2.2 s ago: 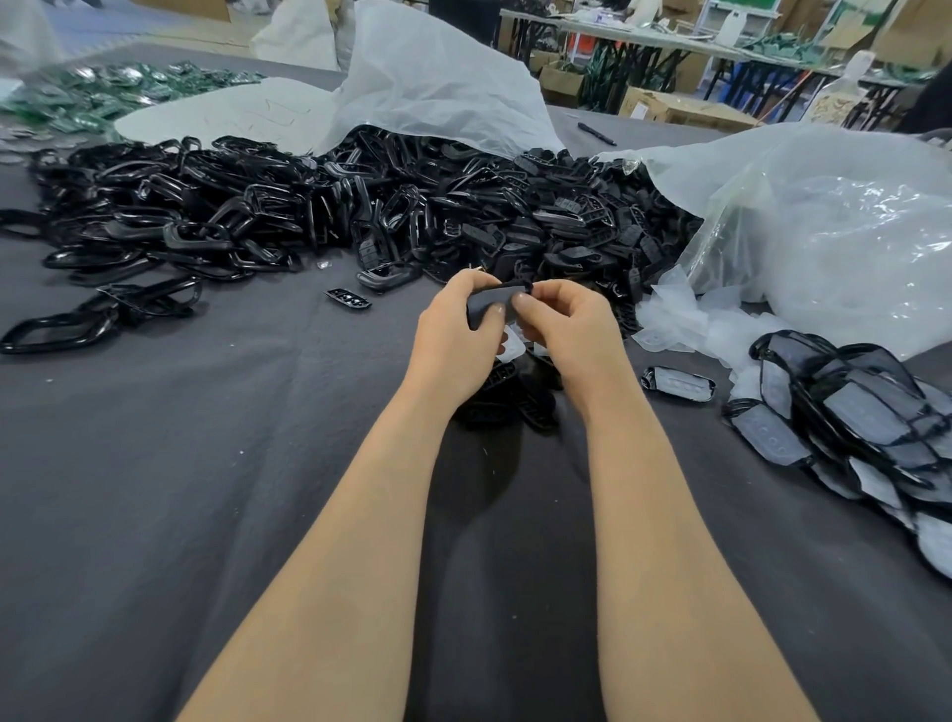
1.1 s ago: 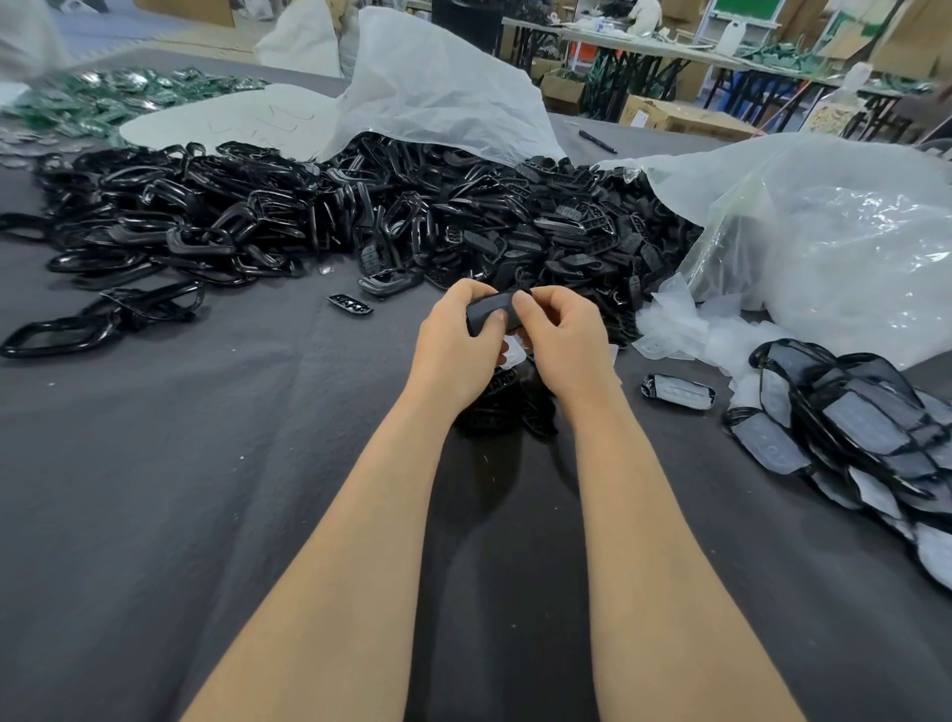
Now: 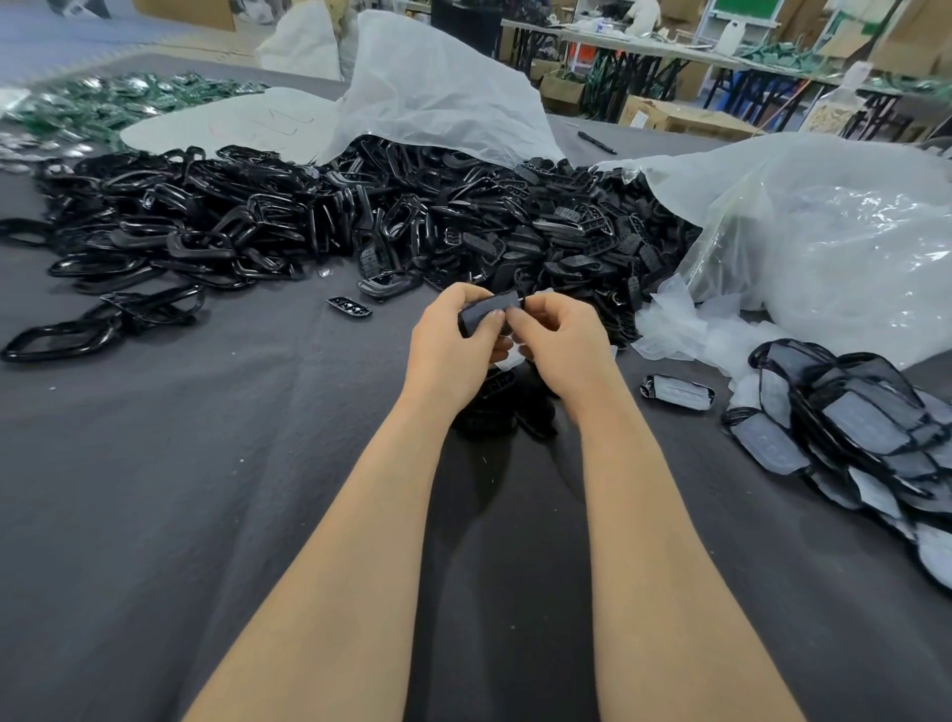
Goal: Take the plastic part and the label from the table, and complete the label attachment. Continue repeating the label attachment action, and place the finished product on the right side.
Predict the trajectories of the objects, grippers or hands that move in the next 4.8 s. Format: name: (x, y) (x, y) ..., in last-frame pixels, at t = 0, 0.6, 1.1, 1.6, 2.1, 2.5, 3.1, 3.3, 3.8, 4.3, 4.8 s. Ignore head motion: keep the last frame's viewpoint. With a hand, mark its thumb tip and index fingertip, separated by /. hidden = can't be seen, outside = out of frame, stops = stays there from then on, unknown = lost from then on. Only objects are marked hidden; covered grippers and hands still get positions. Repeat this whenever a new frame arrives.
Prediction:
black plastic buckle with label: (489, 311) (507, 305) (499, 306) (590, 292) (905, 408) (876, 366) (862, 424) stops
glossy black plastic frame: (388, 284) (388, 284) (388, 284) (388, 284) (388, 284) (388, 284) (388, 284) (388, 284) (383, 284) (266, 229) (331, 250)
left hand: (495, 308)/(500, 300) (496, 314)/(494, 302) (478, 315)/(486, 298) (552, 296)/(572, 287) (841, 391)/(816, 369) (803, 337)/(786, 322) (351, 300)/(355, 276) (335, 308)/(332, 268) (364, 297)/(385, 255) (260, 236)/(294, 250) (321, 268)/(317, 243)
right hand: (507, 309)/(499, 314) (518, 315)/(513, 308) (528, 318)/(519, 310) (604, 307)/(603, 292) (908, 415)/(931, 429) (860, 366)/(873, 362) (428, 317)/(412, 295) (395, 309)/(386, 273) (377, 272)/(388, 282) (345, 317)/(370, 292) (421, 272)/(410, 274)

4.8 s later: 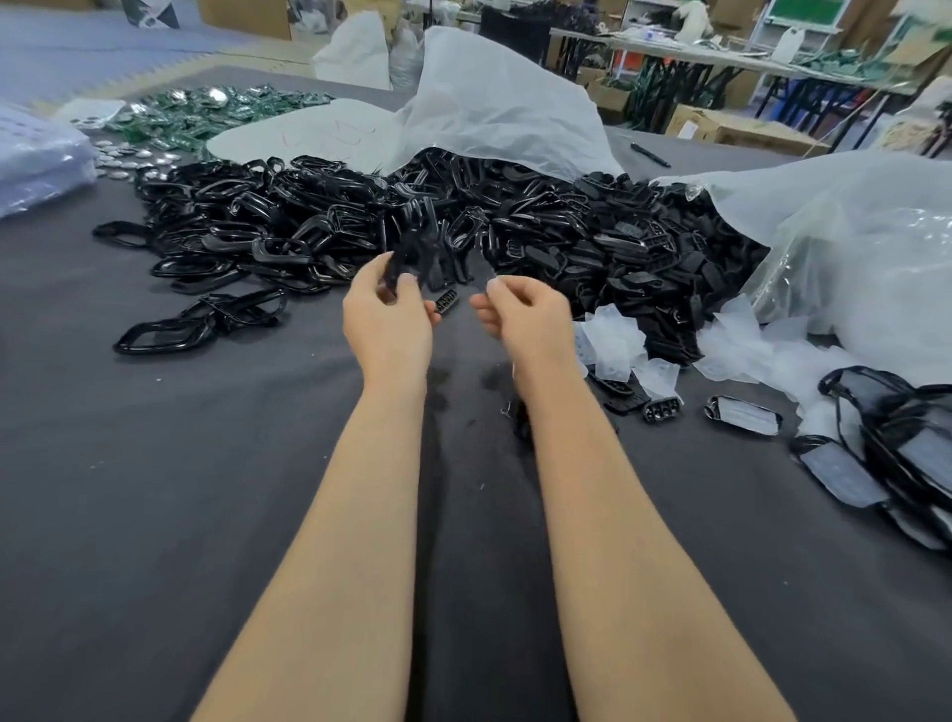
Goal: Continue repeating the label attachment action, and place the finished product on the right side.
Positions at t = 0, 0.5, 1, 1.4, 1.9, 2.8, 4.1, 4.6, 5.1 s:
glossy black plastic frame: (408, 262) (526, 301) (542, 297) (550, 311) (556, 320) (548, 318) (549, 321) (548, 328) (536, 321)
black plastic insert: hidden (566, 297) (557, 301) (558, 313) (559, 321) (553, 319) (553, 322) (553, 329) (542, 321)
left hand: (399, 279)/(396, 255) (509, 309)/(510, 299) (544, 309)/(541, 295) (533, 313)/(537, 304) (544, 316)/(558, 318) (545, 315)/(540, 322) (541, 321)/(546, 325) (544, 327)/(549, 322) (527, 323)/(535, 315)
right hand: (492, 286)/(482, 287) (582, 305)/(578, 311) (563, 300)/(550, 302) (578, 303)/(583, 300) (577, 308)/(569, 306) (569, 318)/(567, 304) (567, 315)/(571, 316) (566, 330)/(568, 330) (656, 363)/(677, 357)

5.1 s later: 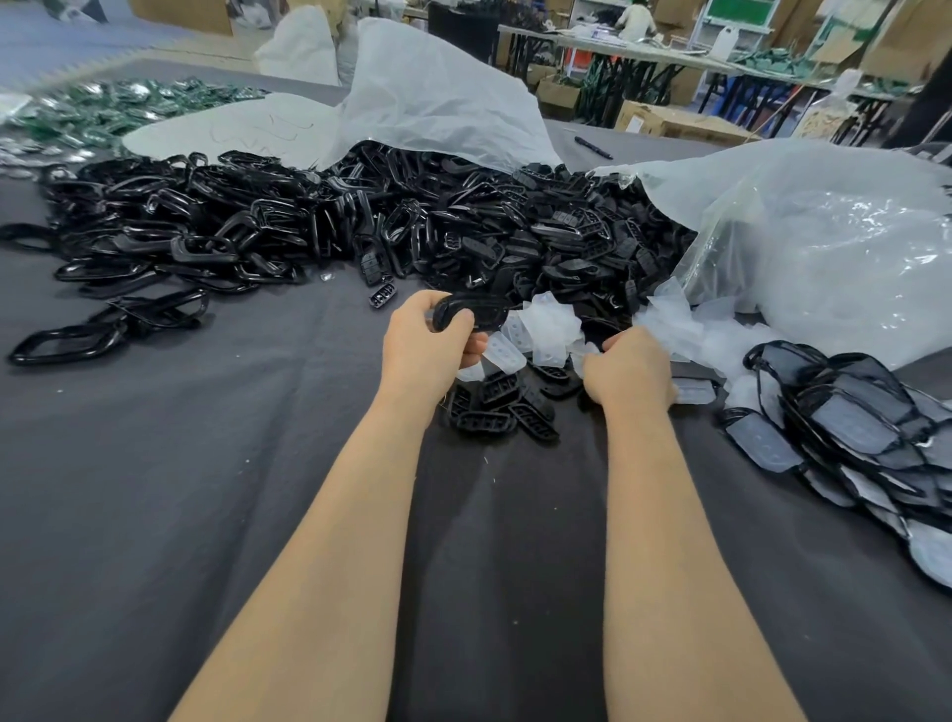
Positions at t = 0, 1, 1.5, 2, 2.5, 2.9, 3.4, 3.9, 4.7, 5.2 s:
glossy black plastic frame: (470, 311) (470, 309) (474, 306) (485, 309) (491, 313) (497, 312) (497, 321) (496, 321) (494, 318) (488, 323)
black plastic insert: (474, 311) (475, 309) (475, 306) (487, 310) (493, 313) (499, 313) (499, 321) (498, 320) stops
translucent white label: (586, 357) (568, 285) (502, 299) (488, 311) (497, 313) (503, 313) (503, 323) stops
left hand: (460, 313)/(466, 305) (461, 310)/(466, 291) (466, 307)/(471, 287) (475, 311)/(492, 293) (478, 316)/(494, 296) (480, 319)/(499, 293) (484, 325)/(506, 302) (478, 317)/(493, 302) (487, 323)/(500, 302) (483, 317)/(496, 310)
right hand: (592, 348)/(614, 341) (561, 290)/(570, 313) (521, 297)/(524, 282) (510, 301)/(507, 305) (514, 305)/(519, 313) (516, 313)/(528, 301) (520, 322)/(521, 318) (517, 319)/(520, 313) (503, 325)/(503, 316) (495, 327)/(492, 320)

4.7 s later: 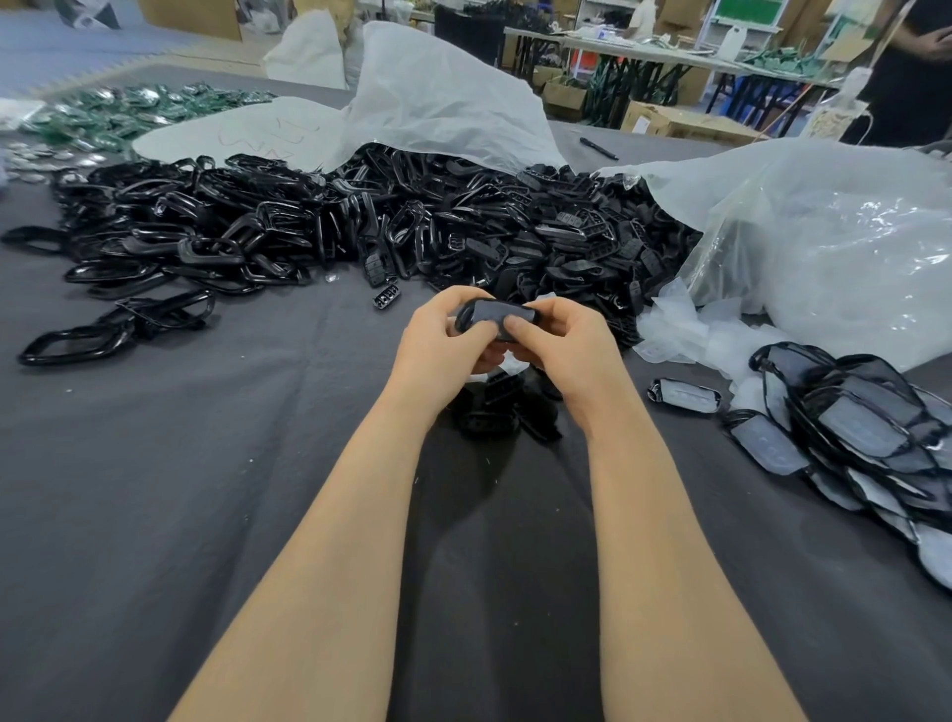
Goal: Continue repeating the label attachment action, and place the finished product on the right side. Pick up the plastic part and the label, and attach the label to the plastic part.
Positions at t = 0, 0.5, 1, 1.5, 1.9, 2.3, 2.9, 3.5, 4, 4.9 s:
glossy black plastic frame: (495, 319) (489, 323) (498, 322) (498, 320) (498, 324) (497, 321) (833, 362) (853, 388) (859, 418) (859, 418)
black plastic insert: (497, 319) (493, 323) (500, 322) (500, 320) (499, 324) (499, 321) (832, 362) (850, 388) hidden hidden
translucent white label: (500, 317) (497, 323) (501, 322) (501, 320) (501, 324) (499, 321) (835, 362) (852, 392) (859, 418) (859, 418)
left hand: (489, 324)/(501, 302) (485, 317)/(497, 310) (485, 322)/(489, 302) (492, 328)/(483, 306) (476, 330)/(484, 306) (480, 325)/(483, 307) (822, 341)/(803, 328) (833, 373)/(801, 353) (456, 279)/(460, 266) (316, 294)/(304, 268)
right hand: (505, 325)/(505, 317) (497, 327)/(494, 320) (529, 319)/(509, 323) (519, 334)/(506, 323) (521, 337)/(505, 327) (522, 322)/(507, 317) (867, 372)/(847, 365) (896, 406)/(907, 393) (483, 296)/(471, 292) (385, 302)/(392, 277)

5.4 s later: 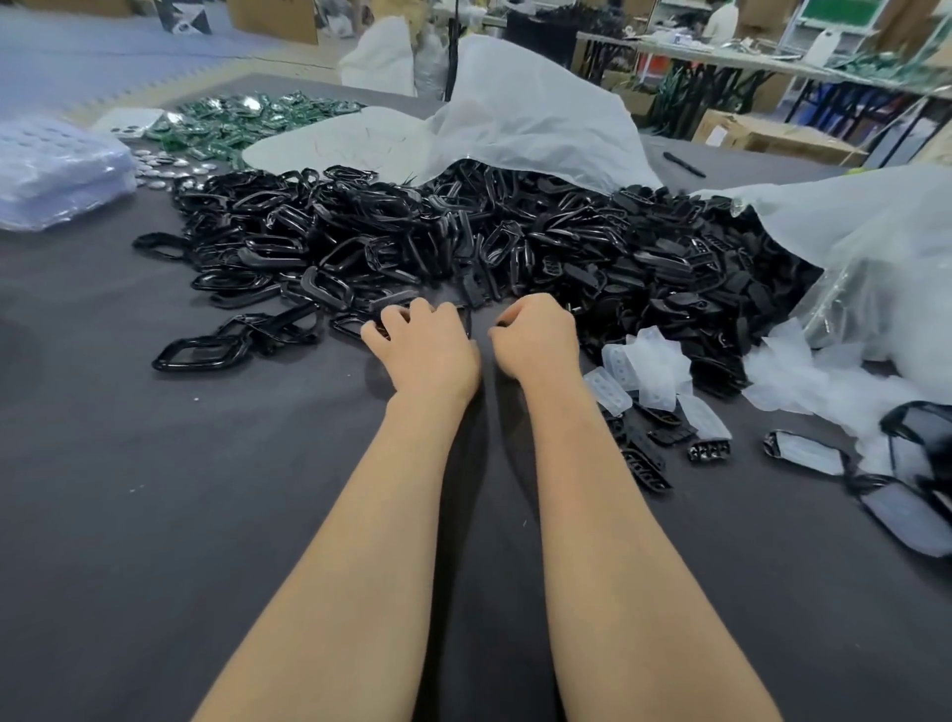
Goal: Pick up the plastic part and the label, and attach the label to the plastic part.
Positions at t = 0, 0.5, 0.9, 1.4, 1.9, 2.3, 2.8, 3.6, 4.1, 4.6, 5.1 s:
glossy black plastic frame: (463, 320) (554, 310) (566, 332) (573, 335) (568, 334) (568, 334) (584, 338) (568, 334) (568, 335) (588, 336) (596, 339)
black plastic insert: hidden (605, 344) (608, 336) (597, 339) (649, 327) (619, 352) (600, 359) (623, 341) (614, 342) (592, 341) (596, 341)
left hand: (462, 332)/(447, 324) (512, 313)/(533, 327) (535, 333)/(541, 332) (534, 335)/(540, 323) (532, 341)/(536, 326) (532, 338)/(539, 332) (588, 338)/(589, 310) (539, 334)/(543, 330) (542, 331)/(543, 323) (557, 332)/(567, 327) (579, 335)/(581, 330)
right hand: (499, 328)/(501, 318) (616, 332)/(612, 320) (622, 338)/(629, 327) (623, 340)/(618, 330) (641, 345)/(644, 319) (632, 345)/(636, 333) (603, 347)/(585, 358) (618, 340)/(616, 316) (622, 338)/(624, 317) (613, 335)/(617, 332) (613, 333)/(619, 332)

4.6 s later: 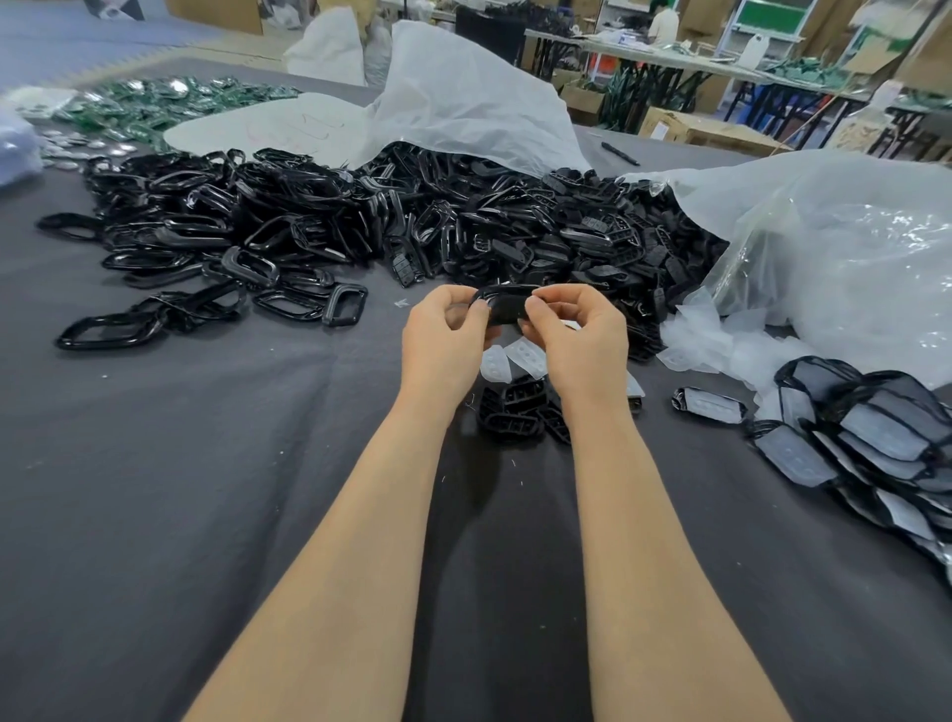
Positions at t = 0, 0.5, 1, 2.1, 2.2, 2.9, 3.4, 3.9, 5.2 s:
glossy black plastic frame: (506, 302) (514, 305) (473, 297) (479, 296) (484, 294) (480, 288) (491, 304) (496, 307) (498, 317)
black plastic insert: (509, 307) (514, 307) (478, 297) (483, 295) (487, 292) (484, 288) (494, 304) (500, 307) (501, 318)
translucent white label: (495, 363) (495, 363) (495, 363) (497, 307) (494, 315) (496, 327) (501, 304) (507, 307) (507, 320)
left hand: (478, 300)/(484, 293) (497, 301)/(497, 295) (456, 297)/(452, 289) (460, 298)/(457, 284) (464, 300)/(465, 286) (462, 290)/(450, 280) (489, 302)/(487, 290) (496, 305)/(495, 292) (485, 314)/(506, 291)
right hand: (530, 301)/(531, 297) (531, 300)/(539, 301) (525, 302)/(527, 316) (521, 307)/(512, 295) (515, 313)/(513, 303) (516, 328)/(514, 324) (525, 308)/(522, 304) (529, 309)/(529, 304) (526, 326)/(526, 318)

